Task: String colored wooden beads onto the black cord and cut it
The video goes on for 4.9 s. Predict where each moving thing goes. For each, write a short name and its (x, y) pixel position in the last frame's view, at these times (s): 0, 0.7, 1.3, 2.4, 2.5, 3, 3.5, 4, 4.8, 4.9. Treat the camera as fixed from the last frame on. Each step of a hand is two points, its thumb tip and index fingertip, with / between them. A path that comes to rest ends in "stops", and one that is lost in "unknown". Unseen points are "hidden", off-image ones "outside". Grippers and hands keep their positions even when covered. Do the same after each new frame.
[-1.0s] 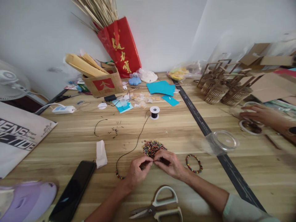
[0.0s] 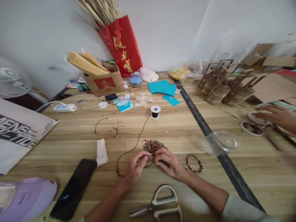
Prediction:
left hand: (147, 157)/(151, 158) (153, 164)/(153, 165) (144, 152)/(144, 156) (147, 157)/(148, 159) (148, 158)/(149, 160) (149, 160)/(151, 162) stops
right hand: (157, 163)/(155, 164) (157, 164)/(155, 165) (151, 163)/(148, 163) (153, 162)/(152, 162) stops

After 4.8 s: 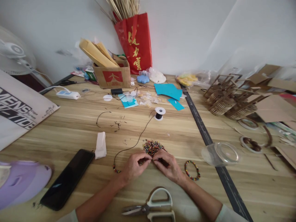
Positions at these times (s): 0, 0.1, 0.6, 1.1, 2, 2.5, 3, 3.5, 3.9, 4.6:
left hand: (149, 161)/(152, 162) (149, 161)/(152, 162) (149, 161)/(151, 163) (149, 162)/(151, 164) (152, 164)/(153, 164) (150, 160)/(150, 162) (147, 154)/(146, 155) (146, 151)/(145, 151) (146, 151)/(145, 152) (147, 154)/(147, 154)

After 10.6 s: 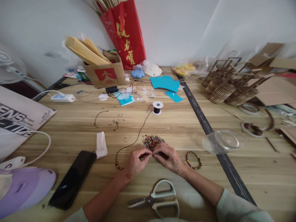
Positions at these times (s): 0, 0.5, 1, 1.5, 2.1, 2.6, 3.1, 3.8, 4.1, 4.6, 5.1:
black cord with strung beads: (116, 162) (115, 162) (115, 162) (116, 162) (116, 162) (116, 161) (116, 160) (117, 154) (122, 167) (116, 162) (116, 161)
left hand: (150, 155)/(152, 156) (149, 155)/(151, 157) (149, 156)/(151, 157) (149, 155)/(151, 157) (150, 157)/(152, 155) (148, 157)/(151, 159) (144, 160)/(148, 161) (145, 158)/(144, 159) (143, 151)/(142, 156) (148, 154)/(148, 158) (148, 152)/(148, 154)
right hand: (154, 155)/(153, 156) (153, 156)/(153, 157) (153, 157)/(152, 157) (154, 155)/(152, 156) (154, 156)/(153, 157) (155, 157)/(152, 158) (156, 156)/(153, 157) (154, 158)/(150, 154) (150, 164)/(144, 157) (151, 162)/(147, 159) (154, 154)/(149, 153)

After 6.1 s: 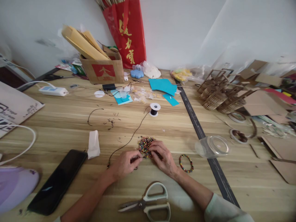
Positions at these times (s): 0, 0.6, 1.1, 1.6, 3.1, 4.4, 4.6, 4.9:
left hand: (141, 160)/(141, 164) (142, 156)/(141, 160) (142, 155)/(141, 159) (142, 154)/(141, 157) (143, 158)/(144, 161) stops
right hand: (153, 152)/(148, 152) (147, 158)/(145, 156) (147, 158)/(145, 157) (146, 159)/(142, 158) (148, 159)/(146, 159) stops

